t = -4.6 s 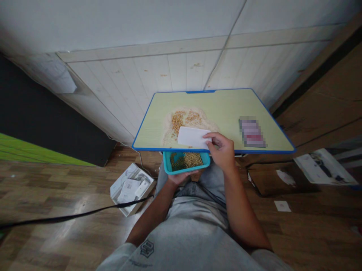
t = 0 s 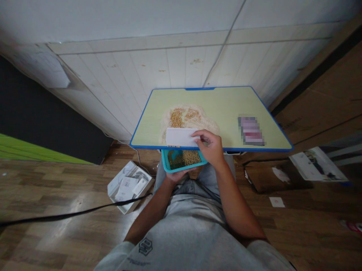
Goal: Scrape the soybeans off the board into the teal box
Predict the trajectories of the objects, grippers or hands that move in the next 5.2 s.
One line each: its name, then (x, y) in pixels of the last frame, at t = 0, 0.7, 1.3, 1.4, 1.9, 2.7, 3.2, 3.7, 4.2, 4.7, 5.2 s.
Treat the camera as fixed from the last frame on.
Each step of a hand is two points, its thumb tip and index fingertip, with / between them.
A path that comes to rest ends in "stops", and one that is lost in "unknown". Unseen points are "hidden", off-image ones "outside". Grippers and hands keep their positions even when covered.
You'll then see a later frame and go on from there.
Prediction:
white plastic scraper card: (183, 138) (187, 136) (203, 126) (205, 126) (200, 126) (194, 131) (188, 134) (186, 137) (184, 134) (181, 137) (178, 135)
right hand: (193, 140)/(189, 137) (197, 140)/(193, 136) (212, 134)/(209, 127) (213, 133)/(210, 127) (209, 133)/(206, 128) (203, 136)/(200, 132) (199, 139)/(195, 135) (196, 140)/(192, 137) (194, 138)/(190, 135) (191, 140)/(187, 138) (188, 138)/(183, 136)

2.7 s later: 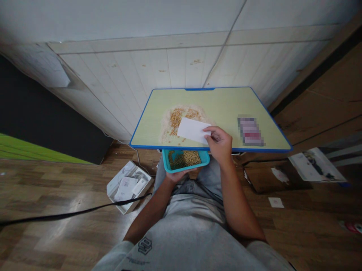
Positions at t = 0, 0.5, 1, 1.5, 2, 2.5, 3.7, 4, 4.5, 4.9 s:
white plastic scraper card: (194, 131) (189, 134) (186, 137) (184, 134) (181, 137) (179, 135) (182, 135) (186, 131) (199, 125) (207, 123)
right hand: (204, 137)/(201, 132) (199, 139)/(195, 135) (197, 140)/(193, 137) (194, 138)/(190, 135) (191, 140)/(187, 138) (188, 138)/(183, 136) (191, 142)/(186, 135) (194, 138)/(189, 131) (206, 134)/(202, 127) (213, 132)/(210, 125)

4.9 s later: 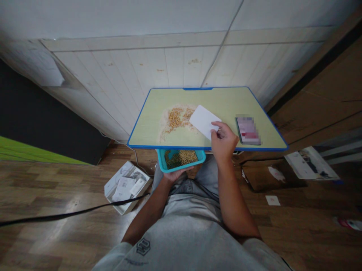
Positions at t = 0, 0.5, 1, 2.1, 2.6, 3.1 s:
white plastic scraper card: (205, 122) (203, 121) (204, 121) (209, 103) (200, 112) (200, 108)
left hand: (168, 151)/(177, 147) (172, 151)/(179, 147) (169, 150)/(179, 147) (182, 155)/(186, 148) (191, 169)/(184, 154) (196, 168)/(188, 151)
right hand: (212, 131)/(208, 124) (211, 130)/(207, 124) (212, 130)/(208, 124) (214, 104)/(213, 101) (207, 112)/(205, 109) (205, 110)/(206, 99)

